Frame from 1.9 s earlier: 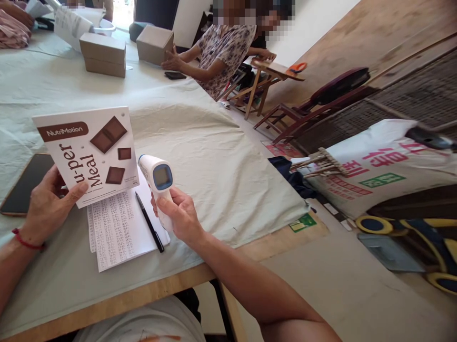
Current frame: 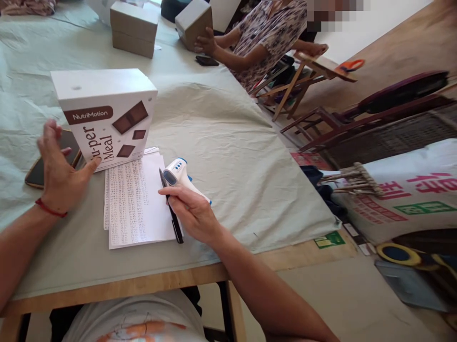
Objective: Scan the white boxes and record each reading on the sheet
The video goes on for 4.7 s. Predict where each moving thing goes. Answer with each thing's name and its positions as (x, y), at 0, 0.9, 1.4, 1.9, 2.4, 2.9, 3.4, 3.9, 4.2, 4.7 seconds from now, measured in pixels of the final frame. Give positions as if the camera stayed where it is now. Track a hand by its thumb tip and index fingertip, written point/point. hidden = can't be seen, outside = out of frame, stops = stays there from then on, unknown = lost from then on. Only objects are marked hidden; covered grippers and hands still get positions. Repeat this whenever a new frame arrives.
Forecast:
black pen: (171, 207) (188, 208) (190, 213) (187, 215) (188, 215) (188, 215) (189, 214) stops
left hand: (103, 159)/(62, 118) (144, 225)/(143, 196) stops
right hand: (171, 197)/(156, 195) (159, 206)/(160, 204) (157, 208)/(157, 211) (156, 208)/(156, 213) (158, 209)/(157, 215) (157, 209)/(158, 214) (158, 208)/(159, 214) stops

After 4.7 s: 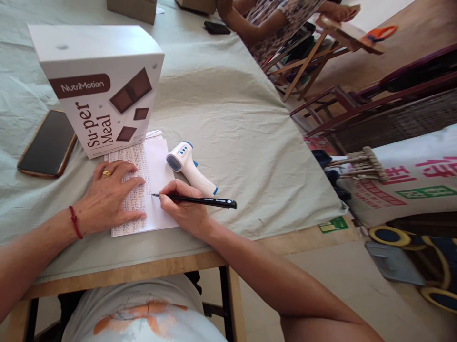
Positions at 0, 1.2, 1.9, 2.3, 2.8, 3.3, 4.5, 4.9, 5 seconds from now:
white NutriMotion Super Meal box: (101, 91) hidden (123, 114) (123, 116) (124, 119) (126, 119) (114, 111) (109, 105) (110, 100)
white and blue infrared thermometer gun: (189, 167) (189, 167) (189, 165) (189, 163) (160, 169) (162, 170) (189, 158) (184, 164) (187, 165)
black pen: (195, 199) (160, 202) (162, 207) stops
right hand: (163, 196)/(164, 201) (144, 215)/(149, 182) (182, 173)/(188, 157) (187, 177)/(176, 186) (158, 185)/(163, 194) (157, 187)/(162, 193) (174, 180)/(178, 170) (179, 177)/(183, 170) (183, 175)/(182, 158)

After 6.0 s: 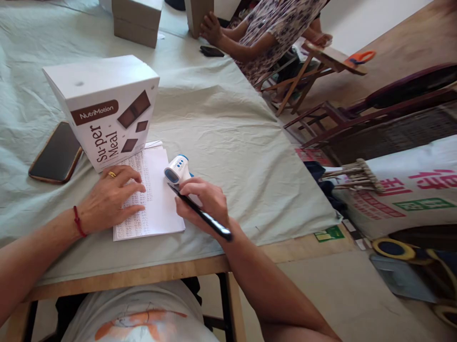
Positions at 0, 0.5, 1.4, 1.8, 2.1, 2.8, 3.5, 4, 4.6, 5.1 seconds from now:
white NutriMotion Super Meal box: (106, 112) (106, 112) (106, 112) (106, 112) (106, 112) (106, 112) (106, 112) (106, 112) (104, 111) (128, 129)
white and blue infrared thermometer gun: (183, 175) (183, 175) (183, 175) (183, 175) (183, 175) (183, 175) (183, 175) (183, 175) (182, 173) (195, 173)
black pen: (201, 212) (194, 204) (190, 210) (191, 208) (190, 209) (193, 208) (194, 207) (196, 208) (168, 210) (168, 210)
left hand: (144, 203)/(143, 193) (146, 218)/(146, 195) (144, 218)/(144, 195) (144, 218)/(144, 196) (144, 217)/(145, 195) (143, 219)/(144, 196) (145, 219)/(144, 196) (145, 209)/(143, 192) (114, 162)/(78, 123) (119, 155)/(102, 136)
right hand: (177, 196)/(177, 199) (159, 204)/(162, 205) (161, 205)/(159, 209) (161, 204)/(161, 208) (161, 205)/(161, 209) (163, 204)/(162, 208) (163, 203)/(165, 208) (166, 198)/(162, 200) (179, 186)/(173, 171) (184, 189)/(177, 194)

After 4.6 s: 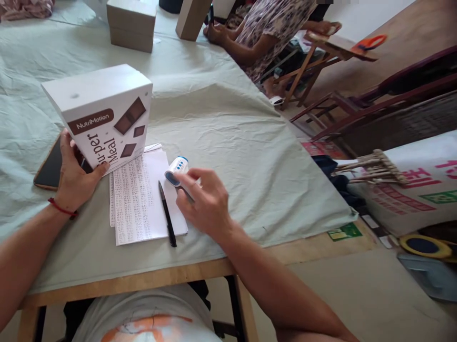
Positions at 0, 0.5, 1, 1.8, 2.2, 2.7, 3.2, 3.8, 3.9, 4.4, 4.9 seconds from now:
white NutriMotion Super Meal box: (104, 120) (126, 137) (129, 140) (129, 140) (124, 137) (104, 117) stops
white and blue infrared thermometer gun: (181, 177) (191, 177) (164, 183) (165, 184) (188, 180) (196, 175) (186, 177) (187, 184) stops
black pen: (167, 214) (167, 214) (167, 214) (167, 214) (167, 214) (167, 214) (167, 214) (174, 210) (175, 210) (197, 212) (194, 213)
left hand: (115, 168)/(80, 132) (119, 161)/(103, 143) (122, 169)/(100, 143) (124, 169)/(107, 148) (124, 166)/(111, 162) (112, 159)/(93, 156) (107, 162)/(91, 143) (124, 178)/(120, 168) (139, 198)/(139, 189) (146, 224)/(148, 200) (144, 225)/(147, 199)
right hand: (180, 189)/(174, 174) (184, 192)/(179, 197) (161, 198)/(168, 204) (161, 200)/(164, 204) (178, 197)/(176, 194) (180, 192)/(178, 185) (180, 187)/(187, 179) (169, 202)/(157, 193) (172, 200)/(156, 196) (181, 196)/(159, 196) (162, 211)/(162, 213)

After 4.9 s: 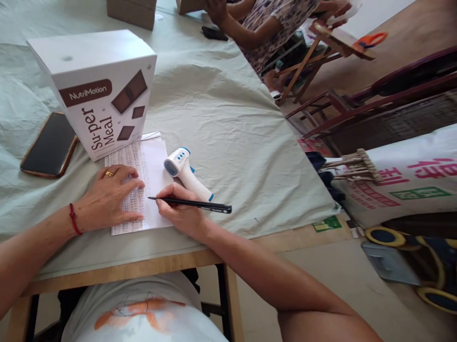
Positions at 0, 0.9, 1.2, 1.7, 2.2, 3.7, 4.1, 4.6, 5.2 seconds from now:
black pen: (191, 203) (188, 205) (188, 205) (189, 204) (189, 204) (191, 204) (192, 202) (169, 206) (166, 210)
left hand: (138, 215)/(143, 188) (139, 215)/(142, 188) (139, 215)/(142, 188) (138, 215)/(142, 187) (139, 214)/(142, 188) (139, 214)/(141, 188) (139, 214)/(142, 188) (135, 193)/(129, 182) (101, 142)/(69, 102)
right hand: (158, 200)/(158, 203) (158, 201)/(156, 204) (158, 201)/(157, 204) (159, 200)/(160, 204) (160, 201)/(159, 204) (159, 201)/(162, 205) (162, 199)/(164, 203) (167, 189)/(152, 187) (181, 179)/(181, 169)

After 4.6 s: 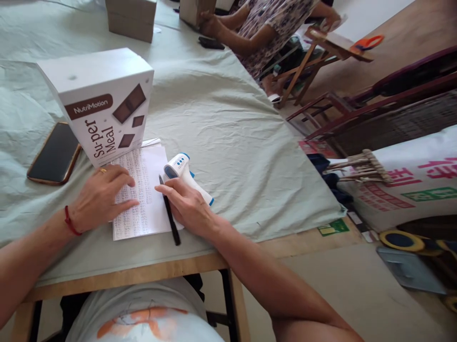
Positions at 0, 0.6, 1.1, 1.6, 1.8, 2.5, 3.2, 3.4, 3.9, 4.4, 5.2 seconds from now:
white NutriMotion Super Meal box: (102, 105) (100, 108) (133, 132) (133, 132) (133, 132) (129, 130) (96, 105) (105, 113) (109, 112) stops
white and blue infrared thermometer gun: (186, 176) (182, 171) (167, 178) (166, 178) (168, 177) (180, 176) (180, 165) (179, 171) (183, 177) stops
black pen: (169, 211) (166, 215) (166, 215) (166, 215) (166, 215) (166, 215) (166, 215) (166, 215) (161, 213) (167, 204) (191, 214)
left hand: (136, 199)/(130, 188) (103, 151)/(74, 114) (125, 168)/(107, 141) (127, 167)/(112, 142) (127, 168)/(112, 142) (123, 169)/(111, 150) (105, 149)/(87, 135) (112, 155)/(91, 136) (111, 161)/(71, 119) (142, 216)/(141, 193) (140, 223)/(140, 193)
right hand: (168, 195)/(153, 193) (182, 184)/(182, 174) (164, 198)/(168, 201) (162, 198)/(169, 200) (163, 197)/(167, 199) (171, 198)/(173, 194) (173, 183)/(176, 175) (175, 184)/(181, 178) (152, 206)/(151, 197) (161, 203)/(156, 183) (159, 209)/(158, 211)

